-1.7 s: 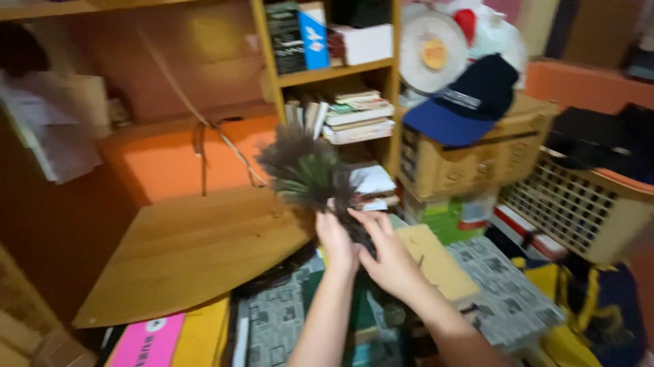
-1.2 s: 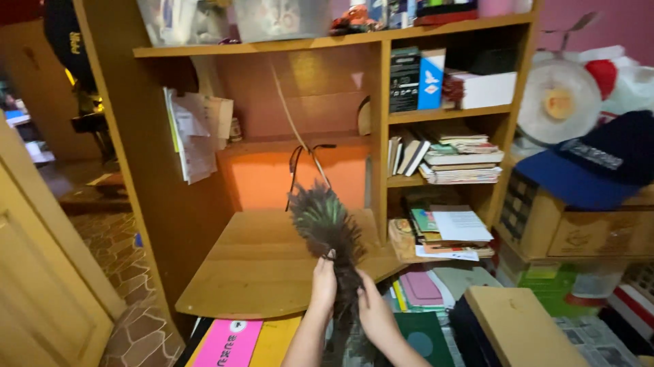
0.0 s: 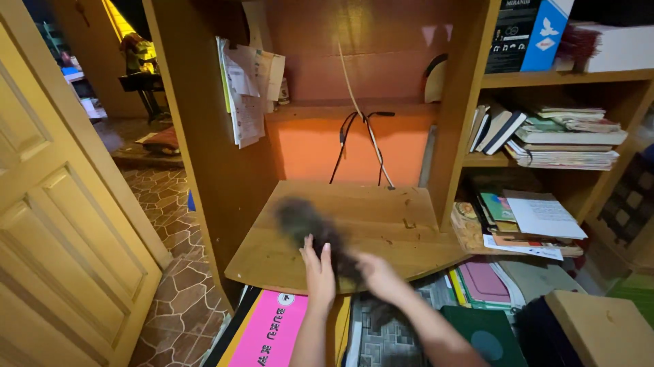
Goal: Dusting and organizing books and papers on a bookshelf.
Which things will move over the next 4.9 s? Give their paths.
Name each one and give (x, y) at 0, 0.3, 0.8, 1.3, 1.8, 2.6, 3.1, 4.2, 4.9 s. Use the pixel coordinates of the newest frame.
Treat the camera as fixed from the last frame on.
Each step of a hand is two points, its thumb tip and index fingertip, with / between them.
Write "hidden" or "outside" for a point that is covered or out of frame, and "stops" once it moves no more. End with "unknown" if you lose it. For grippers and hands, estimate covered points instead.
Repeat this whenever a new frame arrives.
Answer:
dark feather duster: (325, 243) (413, 224) (304, 218) (273, 282) (426, 220) (394, 232) (404, 220) (416, 210) (398, 202)
left hand: (325, 248)/(308, 238) (310, 241)/(289, 231) (299, 241)/(276, 229) (297, 240)/(276, 230) (318, 242)/(303, 225) (360, 274)/(364, 311) (390, 301)/(390, 291) (383, 298)/(381, 303) (382, 297)/(382, 308)
right hand: (363, 267)/(351, 253) (430, 258)/(424, 239) (327, 241)/(323, 240) (340, 299)/(326, 292) (445, 251)/(437, 237) (396, 246)/(388, 243) (400, 245)/(390, 237) (398, 256)/(391, 244) (383, 255)/(377, 238)

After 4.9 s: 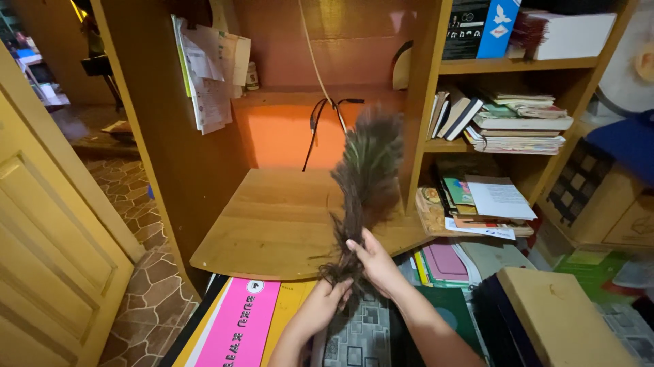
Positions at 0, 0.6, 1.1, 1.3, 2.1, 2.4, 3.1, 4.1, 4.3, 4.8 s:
dark feather duster: (363, 191) (372, 221) (372, 201) (373, 194) (350, 216) (380, 213) (374, 203) (317, 227) (392, 210) (340, 200)
left hand: (348, 282)/(348, 292) (370, 300)/(368, 291) (361, 298)/(357, 278) (366, 309)/(363, 299) (352, 274)/(344, 255) (295, 253)/(292, 247) (269, 231)/(256, 226) (246, 236)/(228, 223) (259, 234)/(240, 219) (267, 234)/(241, 219)
right hand: (348, 242)/(344, 226) (368, 243)/(361, 239) (371, 233)/(365, 227) (369, 232)/(365, 224) (370, 238)/(373, 231) (392, 238)/(394, 232) (385, 221)/(389, 226) (366, 241)/(349, 232) (414, 233)/(409, 228) (365, 217)/(354, 209)

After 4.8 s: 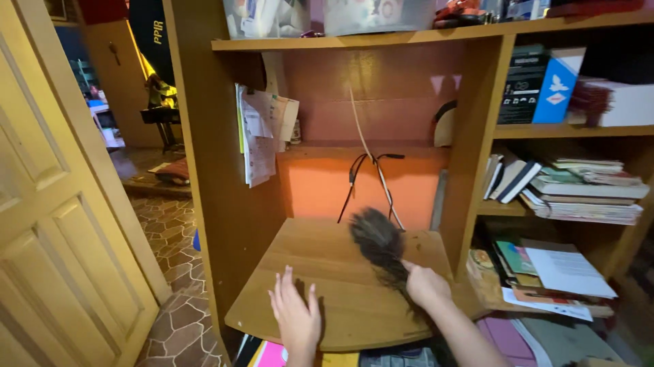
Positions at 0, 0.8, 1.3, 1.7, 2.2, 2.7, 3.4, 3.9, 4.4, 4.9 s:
dark feather duster: (384, 253) (275, 267) (304, 267) (327, 267) (386, 257) (380, 264) (341, 258) (340, 253) (339, 249) (378, 226)
bundle of papers with binder clip: (264, 131) (264, 131) (264, 131) (264, 131) (264, 131) (264, 131) (266, 127) (269, 116) (271, 120) (308, 153)
left hand: (311, 287)/(287, 269) (307, 297)/(282, 287) (300, 297)/(289, 286) (302, 294)/(291, 286) (305, 295)/(291, 283) (302, 296)/(288, 283) (278, 166)/(257, 152) (271, 121)/(242, 112) (262, 120)/(252, 108) (280, 153)/(275, 145)
right hand: (411, 274)/(398, 263) (295, 264)/(289, 262) (336, 272)/(323, 266) (365, 291)/(349, 282) (410, 291)/(405, 284) (415, 299)/(399, 285) (385, 284)/(373, 272) unknown

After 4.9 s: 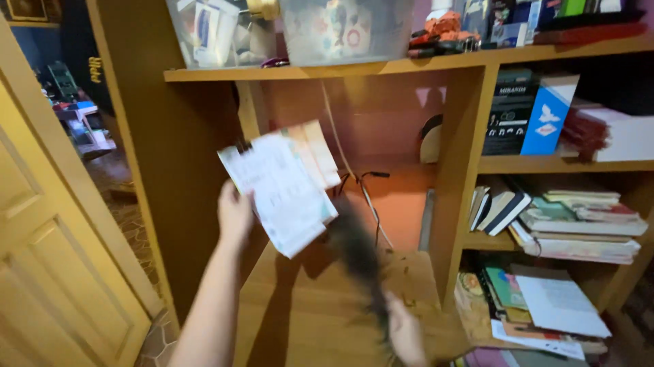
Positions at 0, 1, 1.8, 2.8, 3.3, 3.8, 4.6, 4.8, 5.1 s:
dark feather duster: (361, 260) (344, 299) (361, 295) (420, 296) (359, 298) (303, 193) (228, 191) (235, 204) (235, 199)
bundle of papers with binder clip: (283, 187) (299, 295) (287, 315) (283, 291) (220, 271) (242, 294) (228, 302) (225, 309) (232, 300)
left hand: (251, 191)/(246, 182) (273, 304)/(272, 295) (287, 366)/(306, 346) (245, 331)/(242, 310) (191, 304)/(173, 293) (225, 302)/(207, 300) (209, 307)/(190, 302) (205, 309)/(185, 300) (210, 306)/(188, 297)
right hand: (394, 309)/(388, 293) outside/(389, 342) (418, 348)/(405, 324) (438, 335)/(432, 325) (394, 335)/(387, 325) (318, 207)/(317, 204) (243, 206)/(238, 200) (256, 231)/(252, 228) (260, 219)/(255, 213)

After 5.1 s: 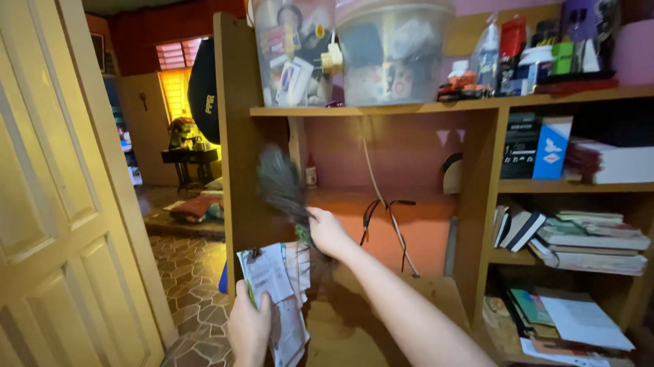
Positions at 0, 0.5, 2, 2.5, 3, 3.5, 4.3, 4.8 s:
dark feather duster: (289, 204) (339, 151) (389, 310) (369, 303) (349, 296) (372, 299) (347, 293) (373, 295)
bundle of papers with binder clip: (279, 293) (281, 287) (276, 253) outside outside outside outside outside
left hand: (266, 291)/(247, 284) (269, 288)/(251, 278) (256, 274)/(244, 265) (279, 363)/(277, 347) outside outside outside outside
right hand: (310, 220)/(303, 217) (364, 164)/(359, 161) (423, 340)/(408, 328) (396, 334)/(383, 321) (377, 324)/(367, 312) (402, 320)/(392, 308) (392, 314)/(379, 301) (420, 318)/(408, 305)

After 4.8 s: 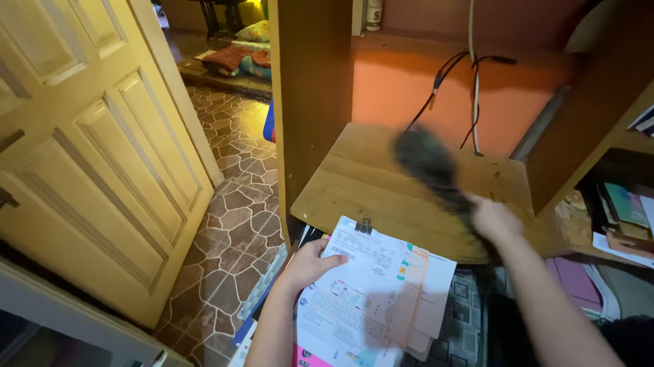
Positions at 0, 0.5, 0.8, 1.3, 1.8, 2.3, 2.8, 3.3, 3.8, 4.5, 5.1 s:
dark feather duster: (437, 178) (416, 167) (368, 169) (492, 196) (462, 332) (490, 338) (490, 338) hidden hidden hidden hidden
bundle of papers with binder clip: (370, 296) (366, 287) (365, 284) (362, 284) (362, 241) (394, 180) (422, 162) (415, 89) (400, 53) outside outside
left hand: (345, 260)/(344, 253) (341, 259)/(342, 252) (339, 257)/(338, 250) (334, 257)/(334, 251) (327, 220)/(326, 209) (371, 177)/(361, 174) (415, 166)/(404, 155) (354, 184)/(347, 179) (350, 170)/(334, 145) (312, 84)/(314, 52) (317, 88)/(315, 53)
right hand: (478, 207)/(465, 194) (424, 189)/(426, 194) (402, 200)/(383, 187) (503, 230)/(500, 235) (536, 349)/(513, 338) (454, 273)/(461, 226) (396, 207)/(420, 155) (404, 139)/(422, 102) (388, 104)/(405, 65) (362, 27)/outside (345, 30)/outside

